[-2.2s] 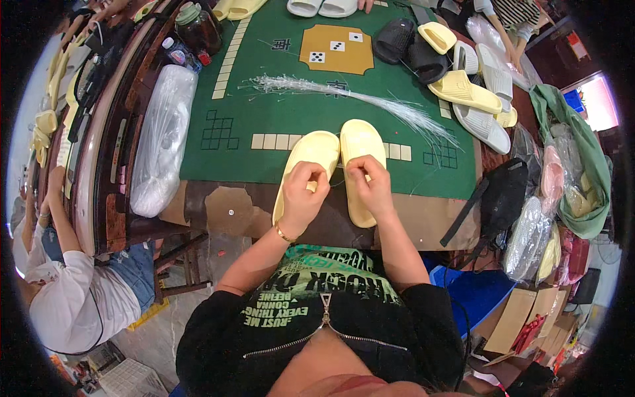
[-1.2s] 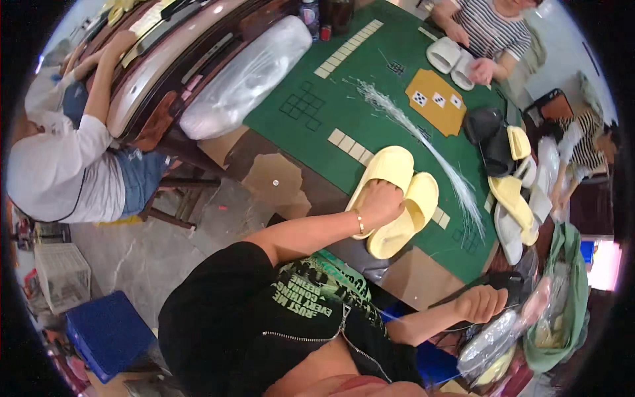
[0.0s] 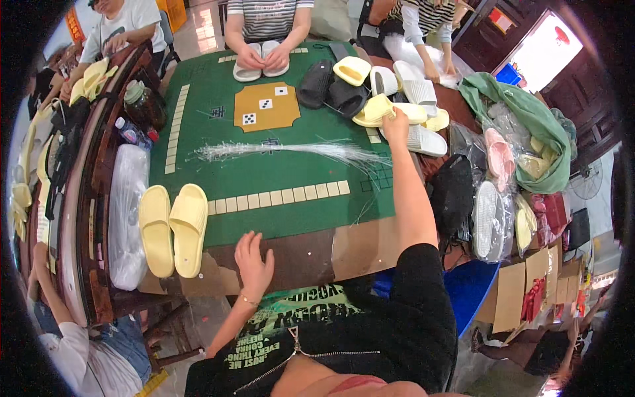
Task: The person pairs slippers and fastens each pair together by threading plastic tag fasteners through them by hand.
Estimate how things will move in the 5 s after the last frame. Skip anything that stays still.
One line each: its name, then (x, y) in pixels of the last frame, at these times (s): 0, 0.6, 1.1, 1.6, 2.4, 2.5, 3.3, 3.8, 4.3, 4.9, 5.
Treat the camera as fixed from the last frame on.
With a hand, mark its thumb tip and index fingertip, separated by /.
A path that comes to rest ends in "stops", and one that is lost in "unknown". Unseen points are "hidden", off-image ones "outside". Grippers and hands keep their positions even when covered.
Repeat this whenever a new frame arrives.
yellow slipper: (389, 112) (399, 96) (260, 233) (258, 244) (255, 237) (256, 237) (257, 234) (261, 233) (252, 234) stops
yellow slipper: (352, 70) (362, 81) (272, 203) (284, 213) (296, 224) (296, 224) (298, 221) (300, 221) (301, 229) stops
clear plastic tag fastener: hidden hidden hidden hidden (295, 226) (290, 226) (286, 170) (290, 174) (276, 172) (274, 174) (270, 180)
left hand: (268, 251)/(260, 236) (270, 253)/(263, 239) (236, 234)/(245, 221) (241, 233)/(227, 222) (262, 235)/(262, 232) (265, 239)/(264, 233) (286, 238)/(285, 230) (292, 239)/(291, 237) (270, 243)/(264, 231) (283, 237)/(273, 223) (282, 237)/(272, 223)
right hand: (385, 115)/(394, 107) (415, 106)/(415, 106) (296, 230)/(290, 223) (308, 214)/(315, 208) (316, 227)/(318, 224) (309, 226)/(310, 218) (291, 180)/(291, 175) (296, 179)/(295, 176) (283, 185)/(283, 183) (285, 185)/(286, 183) (281, 187)/(281, 185)

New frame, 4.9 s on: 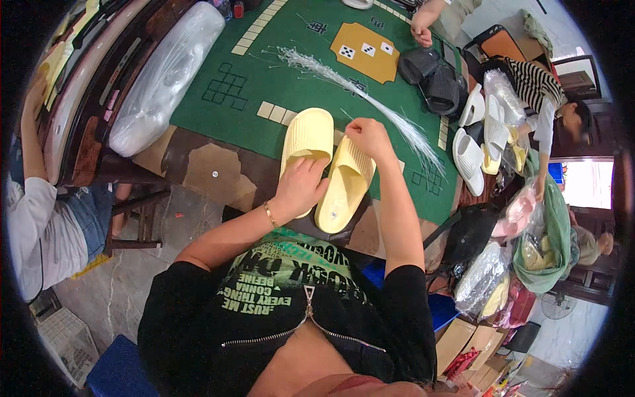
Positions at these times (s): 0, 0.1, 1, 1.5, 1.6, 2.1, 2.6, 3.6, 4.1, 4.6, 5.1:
yellow slipper: (306, 159) (306, 158) (316, 157) (314, 163) (313, 162) (317, 162) (308, 161) (321, 164) stops
clear plastic tag fastener: (346, 115) (339, 119) (349, 117) hidden hidden hidden hidden (384, 121) (376, 128) (373, 123) (355, 142)
left hand: (327, 180)/(326, 160) (326, 179)/(325, 160) (325, 167)/(324, 157) (324, 157)/(328, 161) (323, 154)/(328, 158) (328, 153)/(330, 156) (317, 152)/(318, 156) (334, 189)/(338, 190) (352, 190)/(354, 187) (354, 189)/(355, 186) (359, 178)/(352, 185)
right hand: (351, 132)/(351, 131) (346, 131)/(345, 130) (358, 122)/(368, 122) (340, 124)/(340, 123) (337, 128)/(335, 127) (341, 133)/(335, 133) (330, 134)/(324, 134) (396, 123)/(395, 121) (383, 127)/(380, 125) (382, 119)/(379, 118) (361, 139)/(360, 140)

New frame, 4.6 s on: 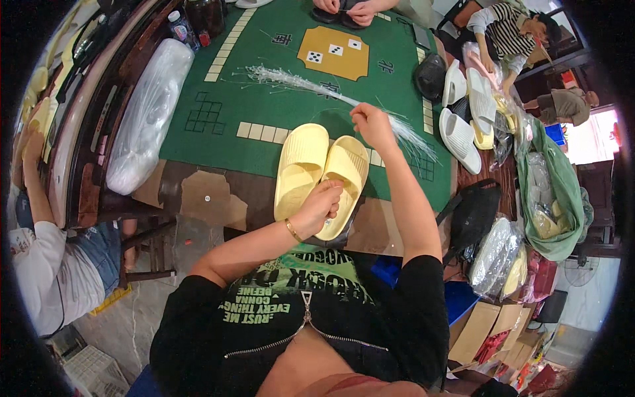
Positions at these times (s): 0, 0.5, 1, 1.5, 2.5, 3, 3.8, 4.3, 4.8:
clear plastic tag fastener: (349, 121) (336, 143) hidden hidden (323, 177) (322, 168) (324, 172) stops
left hand: (341, 190)/(342, 187) (344, 179)/(339, 186) (345, 178)/(336, 185) (346, 178)/(337, 183) (324, 175)/(321, 188) (299, 162)/(305, 169) (311, 163)/(314, 163) stops
right hand: (357, 116)/(354, 115) (342, 139)/(341, 141) (341, 143)/(340, 145) (343, 143)/(344, 142) (331, 179)/(326, 171) (334, 169)/(334, 169) (334, 177)/(333, 176) stops

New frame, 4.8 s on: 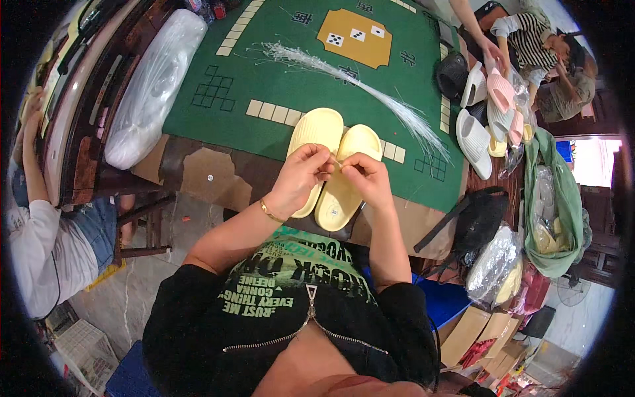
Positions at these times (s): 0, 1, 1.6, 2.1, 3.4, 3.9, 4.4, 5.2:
yellow slipper: (313, 159) (313, 159) (313, 159) (313, 159) (313, 159) (313, 159) (308, 154) (208, 96)
yellow slipper: (345, 179) (345, 179) (345, 179) (345, 179) (345, 179) (345, 179) (345, 179) (242, 111)
clear plastic tag fastener: (336, 162) (339, 164) (340, 164) (352, 158) (358, 144) (359, 145) hidden hidden
left hand: (324, 151)/(326, 153) (329, 158)/(333, 160) (330, 162)/(333, 167) (330, 159)/(346, 161) (384, 307)/(383, 254) (353, 337)/(344, 282) (338, 179)/(322, 167) (226, 116)/(218, 103)
right hand: (345, 170)/(344, 167) (342, 171)/(342, 171) (347, 165)/(346, 167) (360, 153)/(357, 155) (362, 149)/(358, 151) (362, 147)/(358, 150) (384, 154)/(381, 155) (472, 152)/(475, 155)

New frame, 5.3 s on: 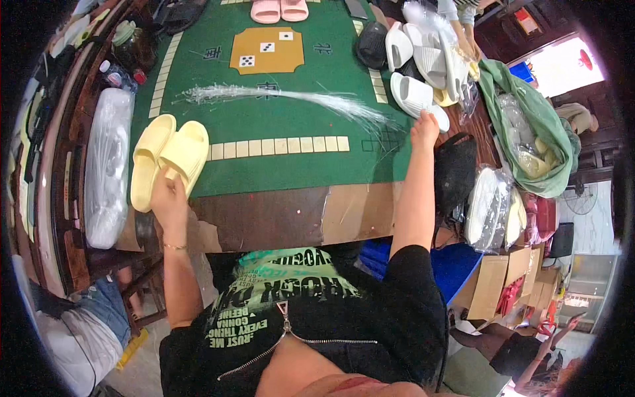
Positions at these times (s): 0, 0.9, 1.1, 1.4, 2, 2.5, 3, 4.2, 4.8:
light grey slipper: (418, 100) (288, 137) (256, 189) (258, 195) (253, 196) (252, 196) (252, 196) (255, 194) (256, 193)
light grey slipper: (429, 60) (316, 106) (294, 130) (293, 131) (302, 181) (302, 184) stops
clear plastic tag fastener: hidden hidden (295, 169) (295, 169) (291, 192) (285, 186) (282, 206) (291, 123) (282, 136)
left hand: (176, 175)/(168, 166) (213, 172)/(235, 159) (201, 173)/(223, 161) (230, 189)/(221, 172) (239, 168)/(227, 144) (279, 209)/(276, 207) (264, 206)/(266, 194) (267, 207)/(262, 185) (262, 202)/(264, 191)
right hand: (422, 110)/(428, 111) (335, 161)/(328, 143) (320, 154)/(318, 139) (301, 147)/(308, 139) (298, 198)/(299, 190) (295, 191)/(296, 187) (292, 210)/(295, 206) (299, 125)/(297, 123) (288, 134)/(296, 134)

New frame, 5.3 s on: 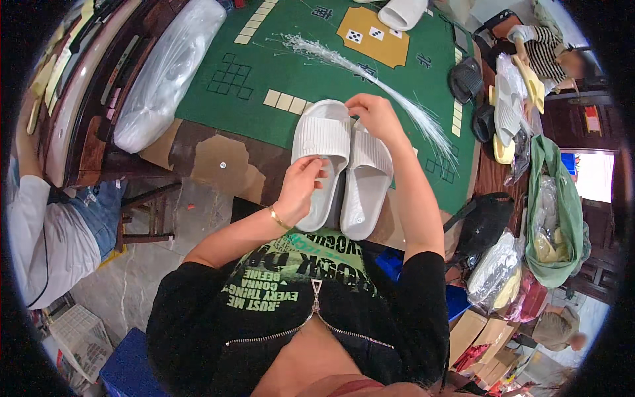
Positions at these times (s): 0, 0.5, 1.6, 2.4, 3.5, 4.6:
clear plastic tag fastener: (347, 113) hidden hidden hidden (372, 100) hidden
left hand: (319, 163)/(323, 158) (321, 156)/(328, 156) (333, 149)/(335, 150) (335, 153)/(337, 156) (355, 183)/(364, 181) (373, 174)/(373, 175)
right hand: (357, 108)/(351, 104) (340, 116)/(335, 116) (340, 120)/(336, 120) (364, 113)/(359, 111) (387, 105)/(386, 106) (373, 125)/(373, 126)

